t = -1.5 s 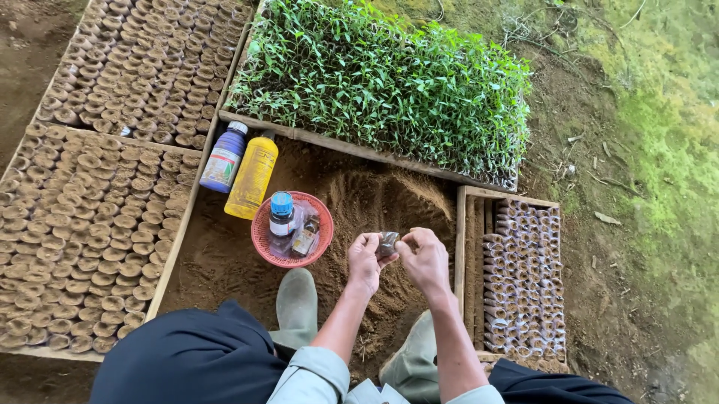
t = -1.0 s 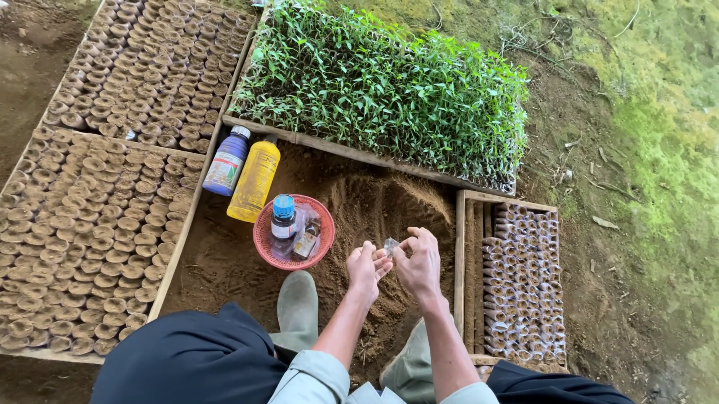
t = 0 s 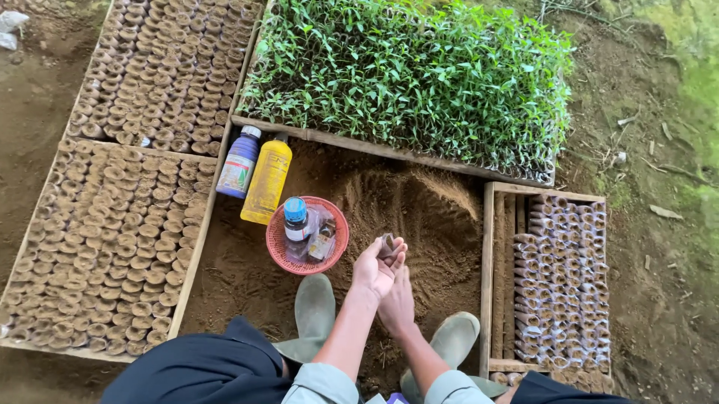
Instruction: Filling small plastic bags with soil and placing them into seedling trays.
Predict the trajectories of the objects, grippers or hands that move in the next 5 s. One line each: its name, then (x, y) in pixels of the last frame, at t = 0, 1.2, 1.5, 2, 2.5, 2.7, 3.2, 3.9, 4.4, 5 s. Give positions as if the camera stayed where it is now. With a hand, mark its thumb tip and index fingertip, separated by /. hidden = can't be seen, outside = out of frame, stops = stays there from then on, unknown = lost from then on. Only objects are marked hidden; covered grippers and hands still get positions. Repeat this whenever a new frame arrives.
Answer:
right hand: (375, 283)/(383, 261) (403, 242)/(401, 234) (407, 244)/(398, 234) (421, 243)/(417, 239) (384, 291)/(400, 291) (381, 292)/(391, 290) (431, 255)/(425, 250) (412, 239)/(405, 233) (410, 244)/(399, 237) (403, 252)/(405, 249)

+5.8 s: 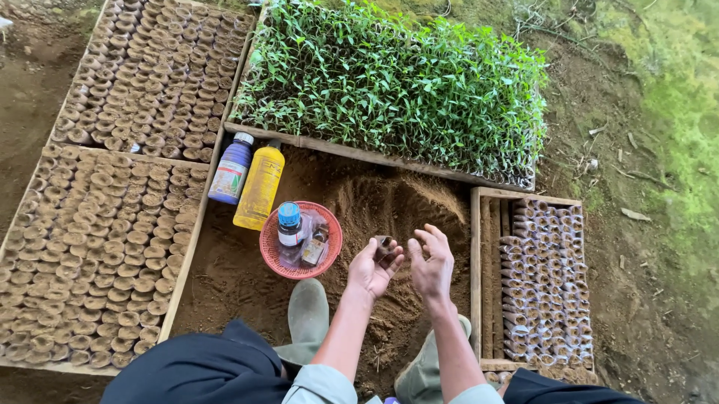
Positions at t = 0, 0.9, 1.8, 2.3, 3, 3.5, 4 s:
small soil-filled plastic bag: (383, 248) (375, 246) (389, 242) (390, 241) (392, 245) (400, 250) (408, 246)
left hand: (371, 238)/(382, 242) (362, 235)/(374, 240) (375, 230)/(386, 233) (380, 230)/(391, 232) (374, 231)/(389, 235) (393, 236)/(401, 233) (396, 234)/(408, 231)
right hand: (412, 240)/(415, 232) (381, 243)/(381, 226) (402, 240)/(395, 231) (398, 239)/(388, 232) (404, 241)/(405, 235) (406, 236)/(406, 239) (415, 236)/(416, 229)

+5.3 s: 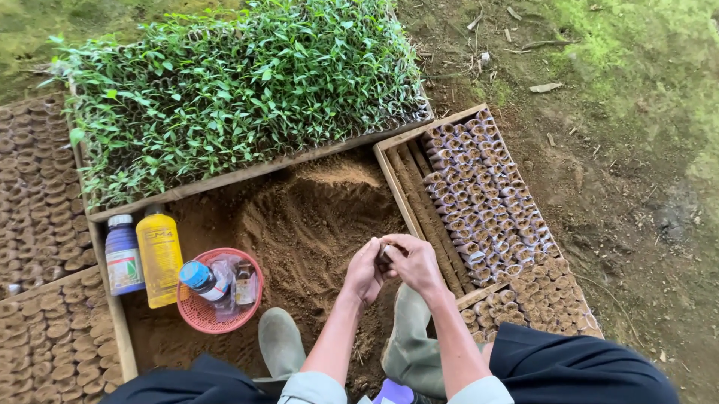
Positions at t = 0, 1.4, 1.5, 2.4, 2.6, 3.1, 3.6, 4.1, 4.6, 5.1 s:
small soil-filled plastic bag: (385, 257) (423, 174) (423, 173) hidden hidden hidden hidden hidden hidden hidden
small clear plastic bag: hidden hidden hidden hidden hidden hidden (222, 266) (282, 259) (302, 263) (315, 262)
left hand: (374, 237)/(387, 239) (370, 230)/(378, 234) (360, 238)/(368, 238) (311, 269)/(310, 270) (312, 272)/(318, 275) (276, 273)/(288, 274) (270, 275)/(287, 272) (284, 265)/(280, 256) (295, 266)/(285, 266) (312, 256)/(303, 249)
right hand: (385, 250)/(377, 240) (433, 170)/(430, 168) (436, 169)/(435, 167) (327, 280)/(331, 281) (300, 271)/(301, 269) (215, 283)/(227, 273) (236, 275)/(230, 277) (293, 269)/(292, 272) (314, 270)/(311, 272) (326, 260)/(322, 261)

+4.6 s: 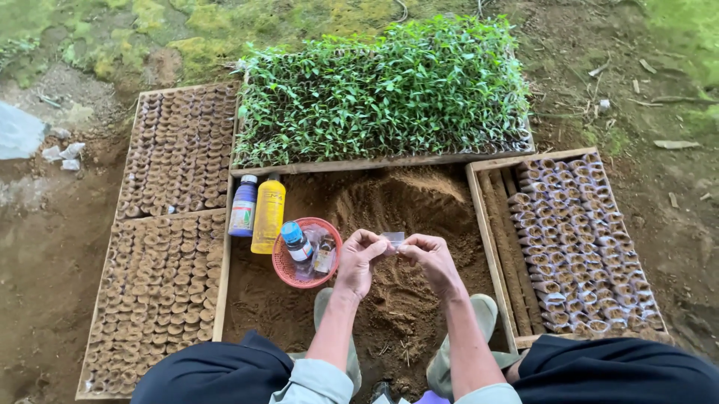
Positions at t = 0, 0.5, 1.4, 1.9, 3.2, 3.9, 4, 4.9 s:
small clear plastic bag: (392, 241) (403, 243) (407, 242) (410, 243) (411, 246) (413, 242) (412, 243) (408, 246)
left hand: (385, 242)/(377, 240) (401, 238)/(395, 231) (404, 247)/(408, 247) (409, 248)/(410, 246) (408, 244)/(408, 248) (411, 236)/(411, 238) (409, 236)/(411, 238) (403, 236)/(407, 237)
right hand: (401, 249)/(398, 250) (413, 242)/(410, 242) (405, 249)/(410, 252) (404, 251)/(406, 250) (415, 247)/(415, 248) (411, 240)/(411, 241) (410, 242)/(412, 245) (400, 252)/(405, 243)

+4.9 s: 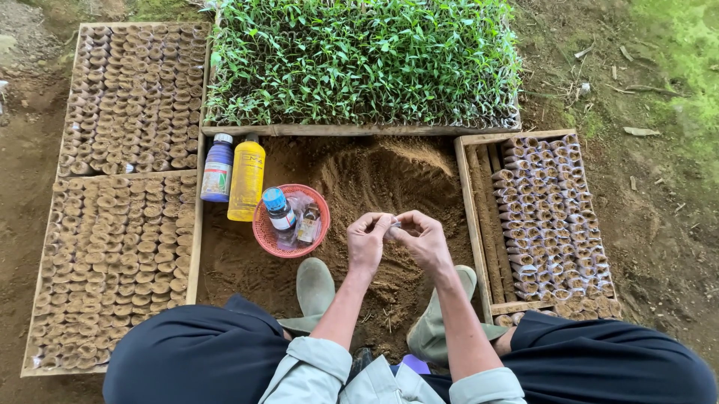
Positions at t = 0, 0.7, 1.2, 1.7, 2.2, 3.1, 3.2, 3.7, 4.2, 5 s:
small clear plastic bag: (393, 227) (388, 227) (385, 232) (373, 228) (352, 225) (365, 225) (367, 223) (369, 222) (371, 221) (376, 222)
left hand: (389, 216)/(393, 217) (382, 217)/(385, 221) (383, 218)/(386, 219) (367, 218)/(367, 222) (346, 216)/(347, 221) (355, 215)/(357, 219) (357, 213)/(359, 217) (361, 212)/(364, 215) (362, 213)/(367, 215) (362, 212)/(374, 213)
right hand: (386, 232)/(391, 223) (388, 229)/(393, 222) (392, 229)/(387, 228) (393, 216)/(388, 211) (392, 239)/(413, 226) (405, 228)/(402, 228) (404, 216)/(400, 217) (385, 214)/(380, 213) (387, 211)/(380, 208) (387, 209)/(389, 205)

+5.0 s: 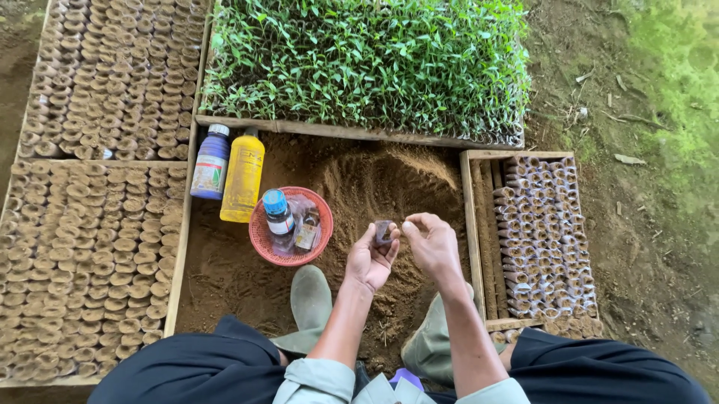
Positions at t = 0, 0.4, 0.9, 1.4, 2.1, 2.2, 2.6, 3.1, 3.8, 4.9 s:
small clear plastic bag: (384, 233) (387, 240) (392, 240) (378, 238) (370, 231) (370, 230) (372, 228) (379, 229) (382, 225) (388, 228)
left hand: (370, 222)/(382, 224) (377, 229)/(386, 231) (383, 229)/(394, 227) (365, 234)/(375, 230) (358, 227)/(368, 221) (358, 227)/(368, 221) (360, 222)/(370, 217) (366, 221)/(375, 217) (370, 219)/(380, 218) (376, 222)/(386, 224)
right hand: (406, 226)/(406, 222) (394, 234)/(393, 232) (397, 236)/(399, 237) (406, 231)/(407, 232) (403, 196)/(413, 205) (402, 205)/(405, 206) (412, 220)/(407, 217) (398, 227)/(391, 218) (397, 227)/(387, 219) (388, 235)/(391, 236)

